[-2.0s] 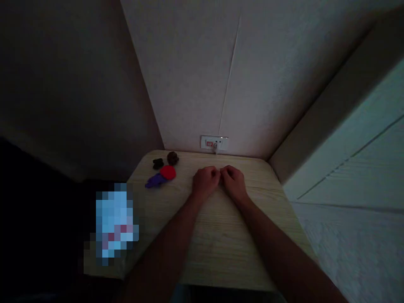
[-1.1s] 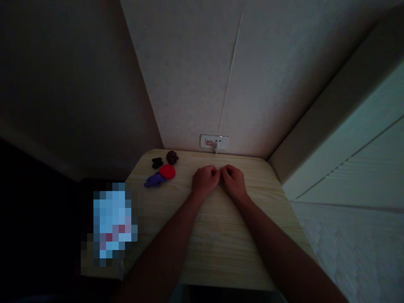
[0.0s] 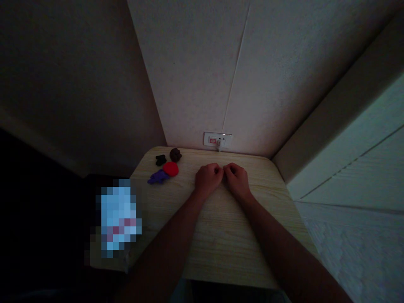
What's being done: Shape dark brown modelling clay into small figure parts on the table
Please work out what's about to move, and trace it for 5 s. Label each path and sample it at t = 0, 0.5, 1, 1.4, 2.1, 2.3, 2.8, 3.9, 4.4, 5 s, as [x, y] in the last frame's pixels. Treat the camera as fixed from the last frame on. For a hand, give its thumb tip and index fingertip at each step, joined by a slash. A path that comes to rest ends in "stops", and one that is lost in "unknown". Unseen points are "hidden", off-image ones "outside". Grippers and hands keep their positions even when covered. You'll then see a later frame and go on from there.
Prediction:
dark brown modelling clay: [175, 155] [175, 155] [175, 155] [175, 155] [175, 155] [175, 155] [175, 155] [174, 145] [244, 177] [230, 179]
left hand: [220, 169]/[220, 175] [220, 169]/[221, 175] [218, 167]/[219, 173] [214, 164]/[217, 173] [212, 167]/[214, 175] [211, 166]/[214, 176] [211, 167]/[214, 177] [212, 172]/[213, 175] [213, 168]/[213, 177] [229, 169]/[227, 175]
right hand: [225, 167]/[223, 173] [225, 167]/[223, 173] [224, 167]/[222, 173] [223, 167]/[220, 173] [220, 170]/[219, 176] [219, 171]/[218, 177] [219, 171]/[218, 177] [173, 149]/[171, 148] [239, 164]/[237, 168] [227, 168]/[231, 179]

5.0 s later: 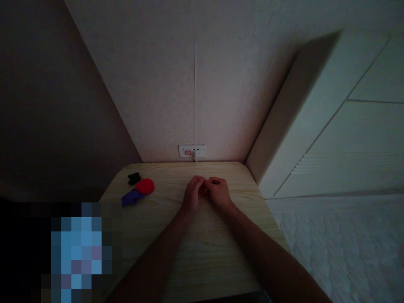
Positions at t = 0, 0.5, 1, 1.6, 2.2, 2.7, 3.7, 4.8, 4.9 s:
dark brown modelling clay: [205, 189] [200, 183] [194, 181] [191, 186] [198, 186] [194, 185] [201, 182] stops
left hand: [203, 179]/[203, 185] [205, 181]/[203, 178] [190, 171]/[194, 174] [180, 169]/[189, 184] [198, 173]/[197, 179] [188, 169]/[190, 179] [198, 174]/[199, 177] stops
right hand: [201, 178]/[207, 188] [197, 188]/[199, 185] [195, 183]/[196, 174] [189, 190]/[192, 183] [197, 184]/[197, 181] [207, 178]/[205, 173] [204, 182]/[202, 179] stops

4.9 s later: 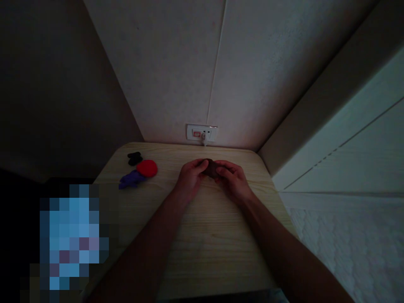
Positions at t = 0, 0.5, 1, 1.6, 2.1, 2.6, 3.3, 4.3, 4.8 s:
dark brown modelling clay: [211, 168] [206, 159] [216, 171] [215, 166] [215, 173] [209, 173] [218, 164] [210, 167] [214, 174]
left hand: [211, 160]/[211, 162] [213, 161]/[207, 155] [222, 171]/[217, 154] [216, 166]/[214, 164] [221, 168]/[217, 156] [213, 160]/[213, 165] [217, 167]/[218, 162] [205, 168]/[208, 169] [211, 173]/[211, 171]
right hand: [216, 169]/[214, 164] [212, 167]/[213, 160] [217, 165]/[218, 157] [211, 171]/[212, 167] [216, 168]/[214, 173] [213, 167]/[214, 175] [215, 167]/[216, 157] [211, 166]/[210, 162] [220, 173]/[215, 166]

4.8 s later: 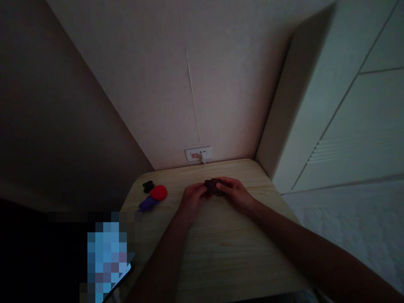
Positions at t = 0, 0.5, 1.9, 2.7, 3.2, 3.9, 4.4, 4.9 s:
left hand: [209, 186]/[210, 185] [214, 185]/[213, 182] [215, 186]/[213, 184] [220, 192]/[213, 183] [215, 188]/[206, 177] [212, 194]/[218, 181] [217, 186]/[218, 186] [215, 184]/[214, 188]
right hand: [216, 185]/[213, 180] [216, 187]/[217, 180] [214, 190]/[214, 176] [218, 181]/[220, 185] [212, 196]/[211, 182] [218, 196]/[220, 198] [217, 192]/[220, 193] [219, 187]/[218, 185]

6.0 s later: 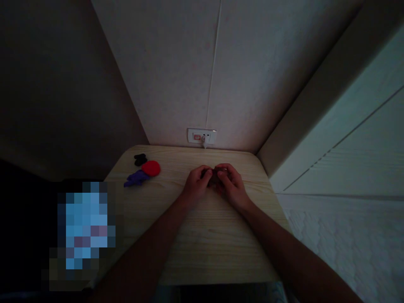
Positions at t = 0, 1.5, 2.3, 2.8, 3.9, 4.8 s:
dark brown modelling clay: [215, 178] [217, 173] [220, 172] stops
right hand: [217, 171]/[216, 169] [214, 179]/[214, 174] [221, 168]/[218, 169] [224, 165]/[222, 162] [214, 177]/[218, 166] [219, 173]/[221, 161]

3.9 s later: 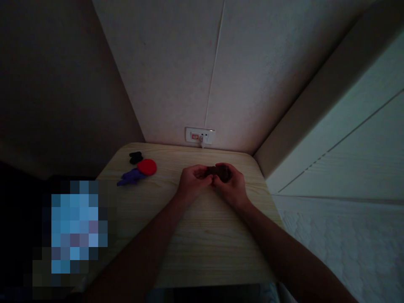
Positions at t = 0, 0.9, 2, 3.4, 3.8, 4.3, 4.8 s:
dark brown modelling clay: [218, 172] [218, 171] [209, 173] [214, 170] [215, 171] [215, 172] [209, 173]
left hand: [215, 178]/[210, 171] [212, 174]/[212, 170] [208, 170]/[206, 169] [210, 166]/[211, 162] [211, 169]/[211, 163] [216, 172]/[213, 167] [210, 168]/[209, 167]

